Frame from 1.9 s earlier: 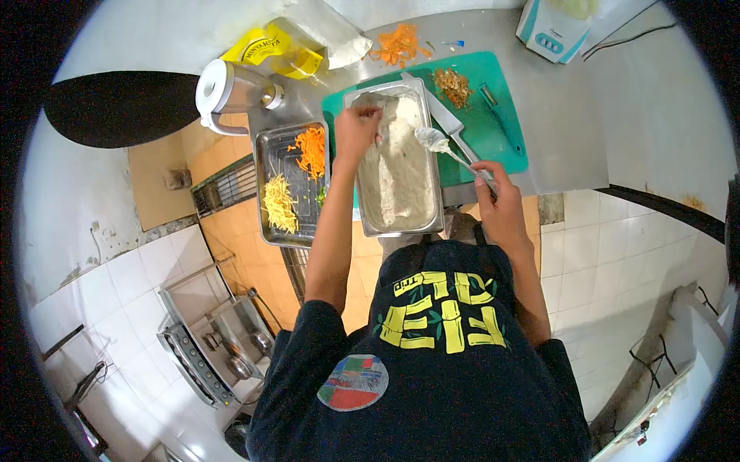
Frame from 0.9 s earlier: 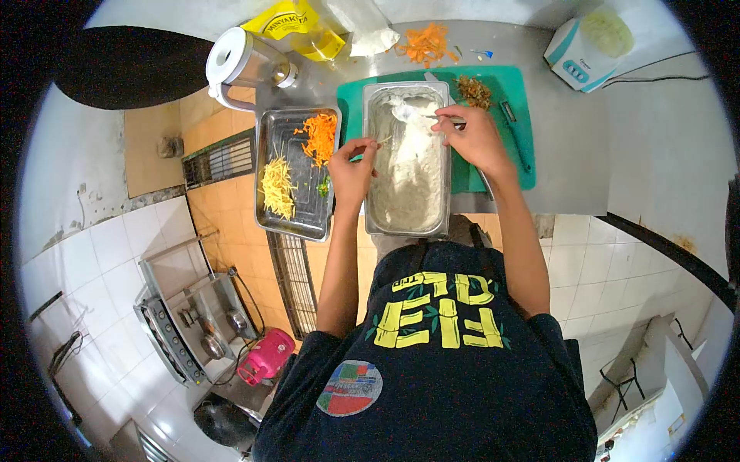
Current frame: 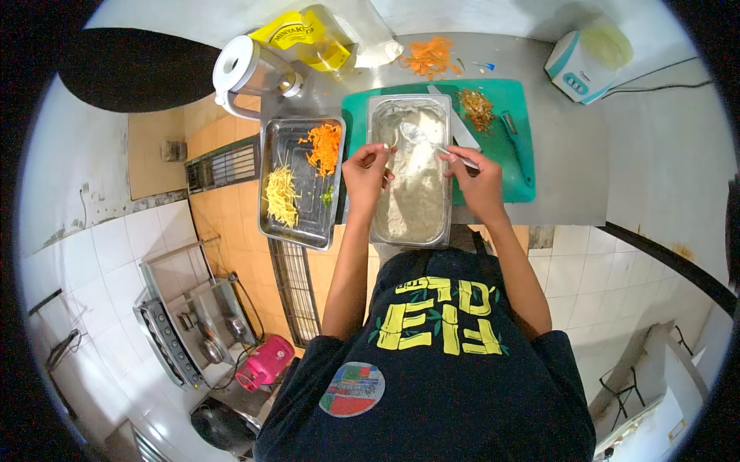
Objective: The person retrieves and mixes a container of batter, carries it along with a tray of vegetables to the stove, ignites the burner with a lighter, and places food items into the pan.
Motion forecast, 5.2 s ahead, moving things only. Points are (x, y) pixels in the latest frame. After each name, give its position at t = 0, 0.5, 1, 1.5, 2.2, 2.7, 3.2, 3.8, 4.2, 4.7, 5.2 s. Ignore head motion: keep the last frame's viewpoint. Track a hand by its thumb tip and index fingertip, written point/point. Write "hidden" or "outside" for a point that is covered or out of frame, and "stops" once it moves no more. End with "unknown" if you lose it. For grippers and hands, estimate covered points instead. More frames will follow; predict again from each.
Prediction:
metal spoon: (437, 148) (446, 152) (430, 156) (440, 149) (430, 153) (444, 144) (437, 144) (439, 143) (445, 151) (444, 155) (454, 147)
right hand: (450, 159)/(447, 149) (455, 164)/(453, 149) (446, 170)/(442, 155) (454, 164)/(449, 152) (458, 177)/(444, 157) (462, 172)/(451, 151) (455, 172)/(446, 150) (460, 167)/(450, 151) (464, 171)/(457, 155) (463, 175)/(456, 159) (477, 167)/(471, 152)

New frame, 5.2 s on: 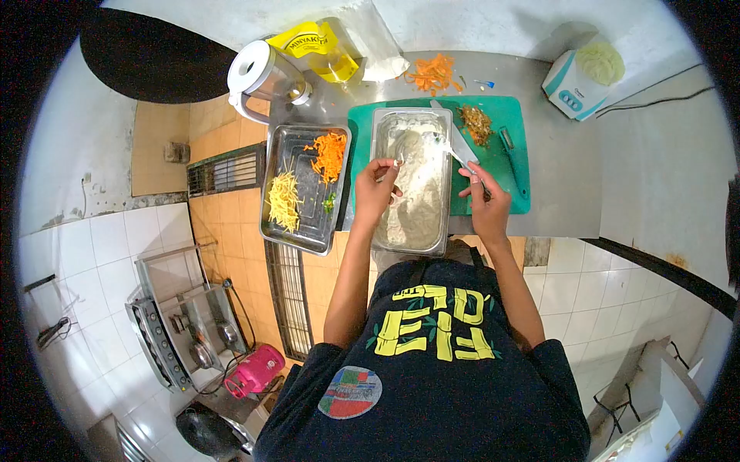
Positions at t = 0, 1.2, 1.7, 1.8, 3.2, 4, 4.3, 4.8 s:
metal spoon: (453, 157) (443, 137) (441, 140) (441, 142) (437, 140) (439, 142) (438, 135) (448, 141)
left hand: (397, 167)/(396, 164) (396, 166)/(390, 154) (392, 168)/(385, 155) (391, 168)/(383, 155) (401, 173)/(397, 159) (399, 171)/(395, 156) (397, 167)/(393, 153) (399, 143)/(401, 130)
right hand: (475, 176)/(469, 163) (450, 139)/(447, 134) (448, 143)/(445, 139) (448, 143)/(445, 139) (446, 140)/(442, 135) (451, 143)/(447, 138) (448, 136)/(444, 131) (466, 148)/(463, 142)

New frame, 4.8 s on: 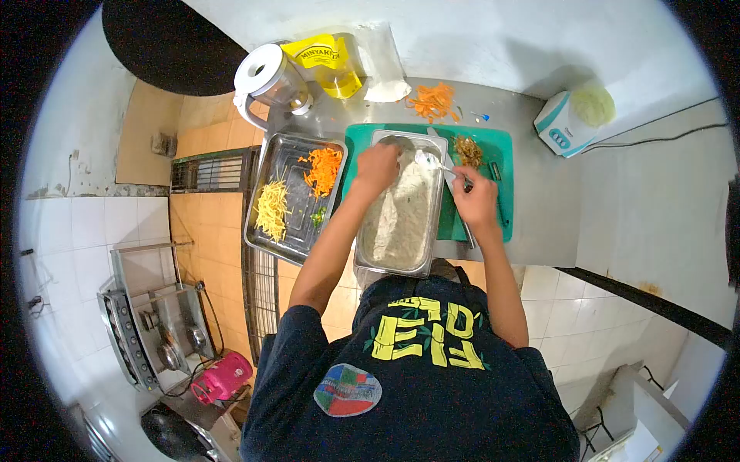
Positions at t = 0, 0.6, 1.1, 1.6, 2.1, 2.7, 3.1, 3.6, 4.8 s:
metal spoon: (443, 169) (451, 179) (451, 177) (450, 174) (448, 171) (446, 175) (441, 177) (455, 177) (433, 181)
left hand: (394, 165)/(397, 153) (400, 156)/(405, 150) (401, 158)/(399, 157) (398, 153)/(395, 148) (388, 160)/(383, 156) (394, 189)/(389, 188) (391, 178)/(385, 177) (389, 188)/(388, 177) (389, 189)/(387, 188)
right hand: (459, 178)/(457, 171) (463, 187)/(460, 182) (463, 186)/(461, 180) (460, 184)/(458, 177) (459, 182)/(456, 175) (460, 185)/(457, 177) (454, 186)/(450, 178) (466, 188)/(465, 180) (449, 189)/(445, 180)

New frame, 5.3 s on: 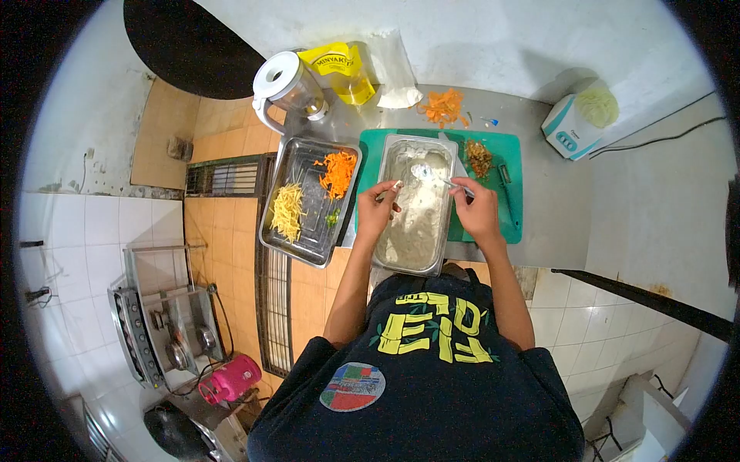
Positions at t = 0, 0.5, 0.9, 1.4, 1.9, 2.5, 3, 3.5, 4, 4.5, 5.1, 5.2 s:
metal spoon: (444, 181) (451, 193) (448, 200) (444, 197) (448, 191) (448, 187) (455, 179) (456, 181) (456, 178) (454, 180) (442, 193) (443, 193)
left hand: (398, 189)/(400, 186) (396, 198)/(397, 185) (390, 205)/(397, 188) (407, 209)/(411, 184) (404, 217)/(413, 185) (414, 216)/(414, 168) (414, 217)/(416, 164) (414, 212)/(423, 167) (412, 199)/(400, 159) (419, 207)/(401, 164) (409, 182)/(362, 149) (409, 183)/(361, 149)
right hand: (460, 188)/(455, 180) (461, 198)/(457, 192) (466, 211)/(469, 203) (456, 207)/(459, 203) (461, 205)/(463, 201) (461, 200)/(463, 196) (467, 195)/(470, 193) (472, 201)/(474, 197) (469, 197)/(471, 193) (471, 200)/(473, 196) (463, 216)/(466, 211) (463, 217)/(466, 212)

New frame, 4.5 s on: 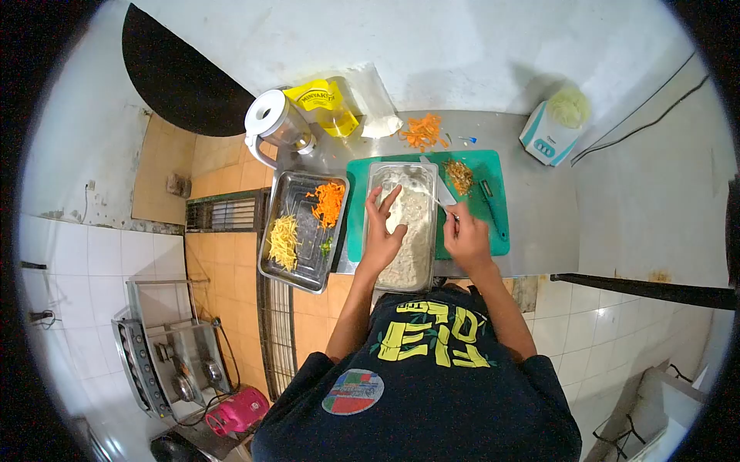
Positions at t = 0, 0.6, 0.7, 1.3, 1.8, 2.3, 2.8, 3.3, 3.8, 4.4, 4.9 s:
deep steel container of batter: (400, 226) (400, 226) (400, 226) (400, 226) (400, 226) (400, 226) (398, 226) (402, 241) (402, 253) (408, 324) (385, 315)
metal spoon: (432, 199) (421, 212) (421, 211) (422, 218) (433, 224) (426, 219) (425, 218) (429, 230) (435, 242) (436, 321) (412, 311)
steel tray of shredded vegetables: (303, 229) (303, 229) (303, 229) (303, 229) (303, 229) (303, 229) (303, 229) (303, 229) (303, 229) (301, 229) (304, 268)
left hand: (402, 227)/(382, 189) (391, 205)/(344, 177) (391, 205)/(344, 177) (389, 213)/(345, 186) (359, 291)/(362, 287) (385, 289)/(390, 298) (394, 273)/(404, 281) (390, 288)/(399, 290) (389, 315)/(393, 300) (300, 267)/(285, 263) (299, 308)/(289, 296)
right hand: (450, 215)/(452, 211) (442, 231)/(445, 225) (443, 232)/(445, 227) (442, 236)/(443, 231) (440, 231)/(440, 229) (433, 226)/(434, 224) (430, 224)/(436, 217) (436, 240)/(437, 242) (441, 254)/(439, 246) (442, 333)/(440, 324) (418, 324)/(420, 312)

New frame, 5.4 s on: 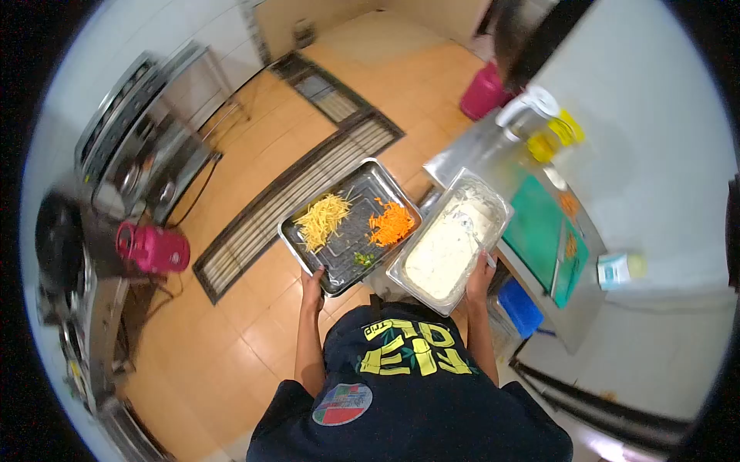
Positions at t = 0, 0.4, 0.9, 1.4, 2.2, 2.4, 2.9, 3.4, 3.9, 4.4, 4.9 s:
deep steel container of batter: (451, 241) (442, 212) (458, 213) (448, 233) (340, 276) (312, 301) (259, 321) (223, 339) (189, 363) (181, 383) (161, 376)
metal spoon: (478, 243) (466, 210) (482, 210) (468, 235) (376, 276) (348, 297) (288, 319) (244, 342) (206, 366) (196, 385) (173, 381)
steel tray of shredded vegetables: (350, 226) (344, 232) (355, 221) (349, 222) (251, 227) (231, 246) (179, 274) (134, 302) (122, 316) (113, 310) (110, 297)
left hand: (323, 267)/(315, 253) (329, 275)/(316, 266) (341, 271)/(330, 261) (318, 266)/(311, 251) (223, 272)/(216, 255) (208, 293)/(203, 278) (168, 320)/(165, 305) (132, 340)/(130, 329) (125, 350)/(122, 337) (116, 342)/(115, 332) (111, 325)/(111, 314)
right hand: (484, 250)/(479, 247) (473, 212)/(472, 210) (489, 213)/(482, 213) (475, 236)/(468, 232) (382, 284)/(377, 277) (354, 307)/(351, 300) (293, 330)/(293, 321) (245, 353)/(249, 343) (210, 382)/(214, 374) (200, 398)/(204, 393) (174, 394)/(183, 390)

